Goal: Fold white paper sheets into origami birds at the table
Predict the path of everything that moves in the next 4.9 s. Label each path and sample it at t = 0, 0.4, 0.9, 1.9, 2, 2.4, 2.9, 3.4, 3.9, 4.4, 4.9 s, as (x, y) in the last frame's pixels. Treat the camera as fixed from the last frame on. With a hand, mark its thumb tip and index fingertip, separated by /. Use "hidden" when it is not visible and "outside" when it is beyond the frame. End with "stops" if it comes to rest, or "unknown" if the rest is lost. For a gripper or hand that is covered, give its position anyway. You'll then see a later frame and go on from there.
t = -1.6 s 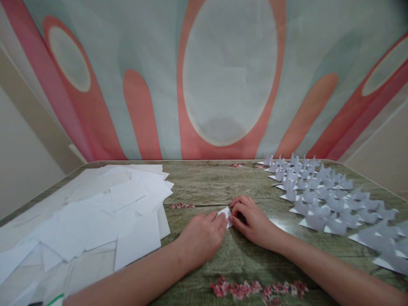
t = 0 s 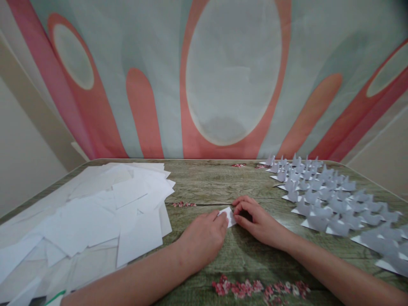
left hand: (222, 233)/(229, 222) (223, 231)/(228, 225) (220, 232)/(227, 223) (223, 228)/(229, 219) (223, 225)/(229, 212) (222, 223)/(228, 207) (220, 220)/(227, 210) (224, 224)/(224, 223) (225, 225)/(222, 224) (225, 225)/(222, 225) (224, 230)/(220, 230)
right hand: (238, 218)/(236, 218) (239, 220)/(236, 221) (239, 220)/(236, 221) (235, 220)/(233, 221) (236, 220)/(233, 221) (236, 220)/(234, 222) (236, 220)/(234, 222) (234, 223)/(232, 224) (236, 225)/(236, 227) (239, 225)/(237, 227) (236, 217)/(234, 220)

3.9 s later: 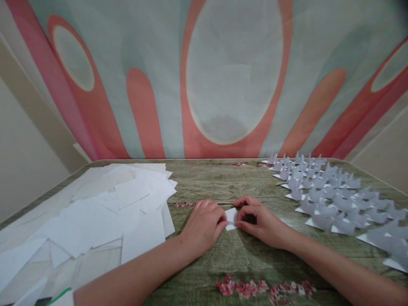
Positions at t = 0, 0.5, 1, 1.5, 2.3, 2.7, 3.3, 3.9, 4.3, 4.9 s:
left hand: (228, 224)/(225, 224) (228, 225)/(225, 224) (227, 229)/(223, 230) (225, 229)/(224, 230) (224, 230)/(224, 231) (226, 230)/(224, 232) (225, 230)/(224, 232) (226, 229)/(225, 231) (225, 229)/(223, 232) (228, 226)/(224, 227)
right hand: (239, 224)/(239, 226) (242, 224)/(240, 226) (239, 216)/(237, 220) (229, 218)/(231, 216) (236, 221)/(240, 214) (240, 218)/(244, 214) (237, 220)/(245, 213) (232, 221)/(240, 213) (243, 215)/(247, 215) (242, 222)/(242, 225)

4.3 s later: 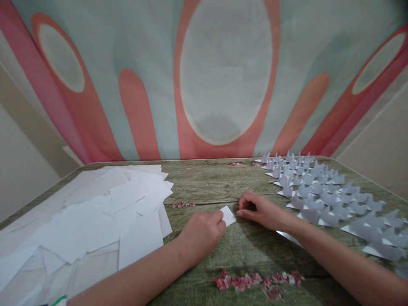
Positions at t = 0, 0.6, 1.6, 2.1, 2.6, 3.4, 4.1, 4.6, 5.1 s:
left hand: (221, 228)/(219, 230) (224, 224)/(220, 225) (223, 217)/(224, 219) (223, 219)/(224, 220) (223, 219)/(222, 223) (223, 221)/(225, 221) (225, 225)/(227, 221) (223, 226)/(228, 221) (219, 229)/(226, 219)
right hand: (237, 213)/(241, 213) (237, 220)/(237, 223) (234, 217)/(235, 219) (232, 217)/(234, 219) stops

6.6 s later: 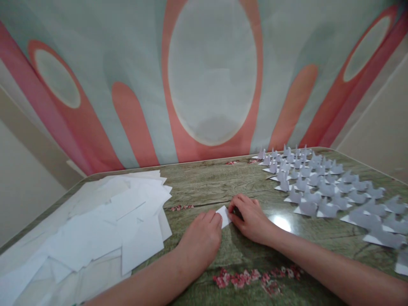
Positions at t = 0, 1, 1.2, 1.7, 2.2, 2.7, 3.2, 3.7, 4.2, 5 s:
left hand: (217, 231)/(221, 227) (218, 225)/(222, 219) (215, 222)/(221, 213) (220, 223)/(223, 211) (220, 221)/(220, 219) (220, 220)/(220, 219) (221, 223)/(220, 218) (222, 229)/(226, 217) (221, 231)/(228, 219) (221, 233)/(227, 219)
right hand: (232, 215)/(230, 213) (238, 209)/(222, 202) (237, 211)/(226, 206) (232, 220)/(227, 218) (230, 221)/(227, 223) (227, 216)/(229, 219) (228, 214)/(229, 218) stops

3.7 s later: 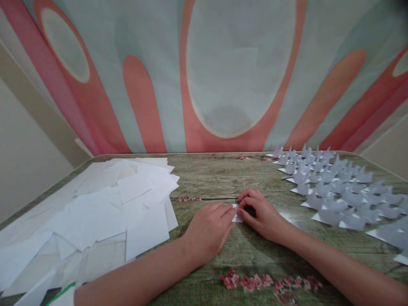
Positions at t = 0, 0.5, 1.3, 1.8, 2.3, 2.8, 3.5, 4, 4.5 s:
left hand: (233, 226)/(238, 214) (232, 228)/(239, 216) (232, 230)/(238, 216) (237, 235)/(238, 218) (242, 243)/(238, 217) (237, 242)/(235, 218) (237, 239)/(238, 222) (234, 226)/(234, 226) (227, 224)/(236, 220)
right hand: (240, 210)/(240, 214) (241, 210)/(241, 214) (240, 210)/(242, 213) (242, 210)/(241, 206) (242, 210)/(240, 202) (241, 210)/(238, 199) (243, 211)/(238, 205) stops

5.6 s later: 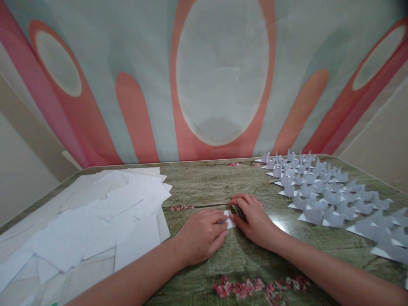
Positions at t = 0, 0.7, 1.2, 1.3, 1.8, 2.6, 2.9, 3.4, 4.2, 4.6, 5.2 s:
left hand: (227, 233)/(231, 229) (224, 231)/(230, 224) (229, 233)/(233, 220) (226, 225)/(228, 224) (225, 222)/(224, 230) (223, 227)/(231, 226) (220, 224)/(227, 225) (219, 226)/(223, 228) (220, 225)/(222, 229) (220, 222)/(222, 225) (221, 227)/(221, 224)
right hand: (234, 215)/(229, 206) (243, 222)/(227, 216) (233, 219)/(230, 218) (233, 220)/(231, 222) (236, 220)/(231, 212) (235, 216)/(233, 217) (238, 215)/(232, 214) (236, 225)/(231, 228) (232, 220)/(233, 224) stops

